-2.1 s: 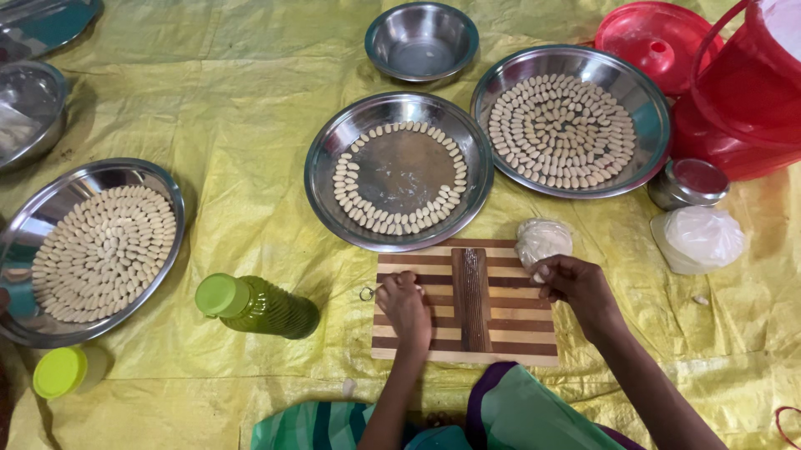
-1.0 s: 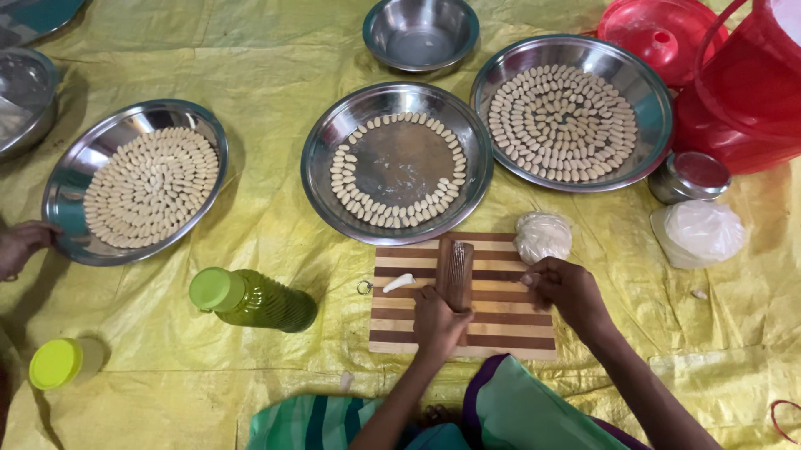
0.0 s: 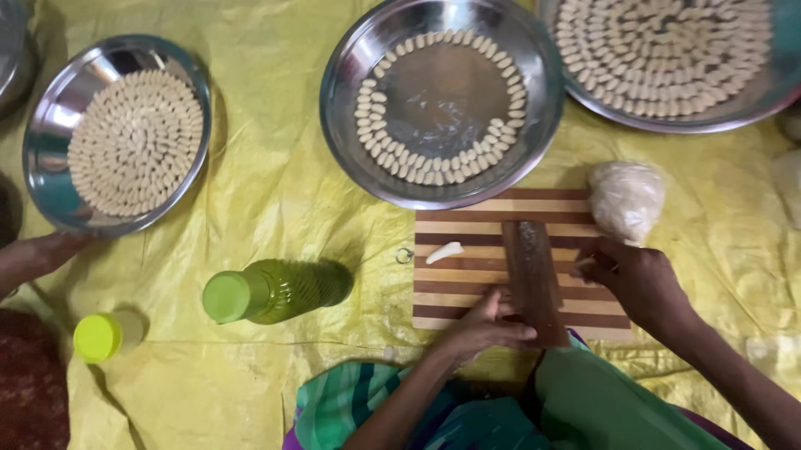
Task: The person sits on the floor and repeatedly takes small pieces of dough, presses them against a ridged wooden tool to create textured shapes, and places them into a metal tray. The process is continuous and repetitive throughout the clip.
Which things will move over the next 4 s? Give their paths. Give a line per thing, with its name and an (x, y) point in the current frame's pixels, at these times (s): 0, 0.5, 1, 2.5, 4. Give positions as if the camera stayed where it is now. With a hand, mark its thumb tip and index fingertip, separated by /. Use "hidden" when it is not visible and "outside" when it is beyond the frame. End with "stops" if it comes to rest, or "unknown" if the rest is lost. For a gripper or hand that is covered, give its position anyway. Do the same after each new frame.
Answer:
small dough piece: (583, 265) (568, 273) (540, 268) (525, 254) (533, 206)
left hand: (530, 331)/(512, 291) (531, 341)/(525, 300) (532, 338)/(529, 299) (522, 352)/(519, 317) (522, 352)/(518, 318)
right hand: (584, 269)/(586, 260) (572, 270)/(566, 264) (545, 266)/(541, 260) (525, 251)/(530, 228) (545, 201)/(542, 199)

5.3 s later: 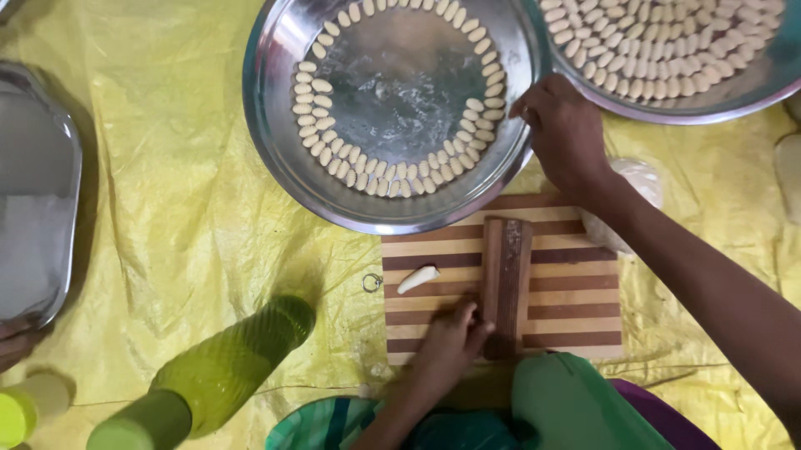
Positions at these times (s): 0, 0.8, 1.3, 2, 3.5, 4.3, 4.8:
ridged wooden tool: (506, 286) (566, 361) (566, 361) (566, 361) (566, 361) (544, 339) (559, 343)
thin strip of dough: (418, 278) hidden hidden (494, 310) hidden (456, 304) (456, 304)
small dough piece: hidden hidden hidden (540, 349) (593, 321) stops
left hand: (488, 326)/(474, 305) (541, 363)/(543, 306) (555, 372)/(551, 309) (492, 308)/(494, 273) (482, 298)/(490, 297) (506, 336)/(532, 332) (510, 323)/(521, 310)
right hand: (528, 113)/(521, 113) (573, 441)/(551, 412) (574, 389)/(573, 381) (552, 360)/(540, 339) (595, 327)/(597, 319) (587, 330)/(582, 312) (594, 327)/(595, 314)

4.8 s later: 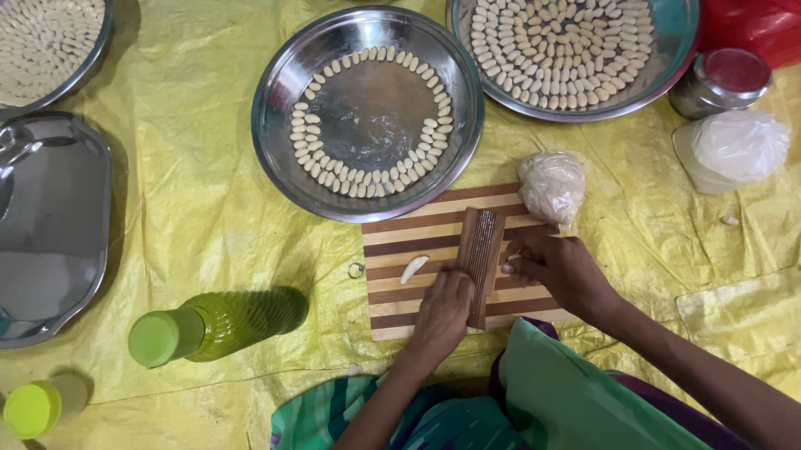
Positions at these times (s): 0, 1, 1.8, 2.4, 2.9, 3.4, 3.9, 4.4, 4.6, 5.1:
ridged wooden tool: (478, 266) (476, 279) (475, 277) (480, 281) (483, 285) (482, 286) (483, 285) (481, 282) (483, 282) (498, 285)
small dough piece: (511, 262) (518, 266) (509, 268) (496, 266) (479, 265) (477, 257) (476, 240) (472, 229) (474, 207) (442, 124)
left hand: (462, 298)/(469, 285) (488, 303)/(467, 283) (487, 301)/(464, 280) (494, 309)/(476, 288) (497, 315)/(478, 294) (498, 316)/(478, 295) (496, 316)/(477, 295) (493, 321)/(477, 293) (495, 326)/(479, 298) (503, 338)/(478, 303)
right hand: (511, 267)/(512, 260) (517, 266)/(514, 263) (515, 269)/(513, 259) (504, 269)/(504, 257) (486, 268)/(484, 258) (485, 254)/(484, 224) (492, 229)/(486, 224) (486, 237)/(481, 229) (491, 216)/(487, 211) (457, 129)/(453, 127)

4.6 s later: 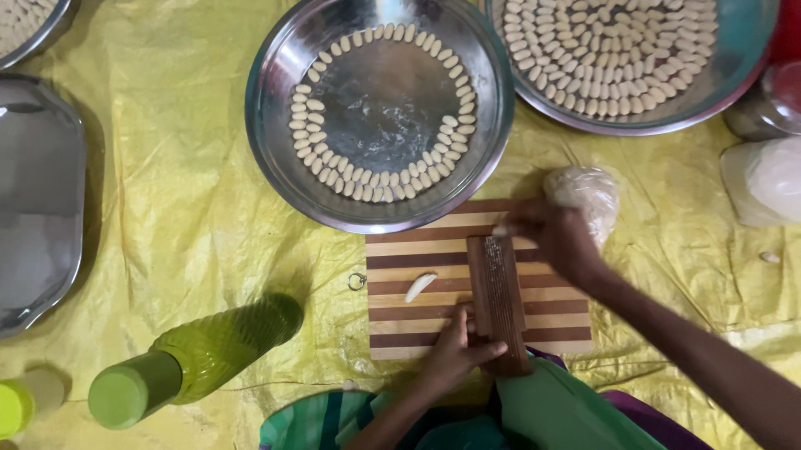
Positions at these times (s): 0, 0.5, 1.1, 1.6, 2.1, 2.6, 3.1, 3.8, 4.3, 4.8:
ridged wooden tool: (498, 304) (512, 300) (515, 297) (506, 300) (506, 300) (506, 300) (506, 300) (498, 288) (488, 281) (478, 298)
thin strip of dough: (419, 286) (419, 286) (419, 286) (432, 292) (466, 341) (440, 314) (428, 304) (414, 292) stops
small dough piece: (501, 231) (464, 117) (454, 116) stops
small dough piece: hidden hidden hidden hidden hidden hidden (543, 325) (558, 334) (561, 342) (532, 308)
left hand: (506, 347)/(488, 309) (511, 354)/(485, 310) (505, 344)/(486, 312) (442, 297)/(434, 283) (475, 322)/(478, 317) (454, 300)/(454, 299) (443, 281)/(435, 276) (529, 346)/(467, 292) (505, 336)/(460, 291) (482, 342)/(465, 322)
right hand: (512, 226)/(507, 219) (477, 116)/(474, 113) (476, 116)/(470, 118) (508, 239)/(506, 232) (502, 345)/(475, 322) (530, 330)/(520, 324) (541, 323)/(538, 306) (552, 336)/(552, 323) (557, 342)/(560, 335) (537, 312)/(533, 303)

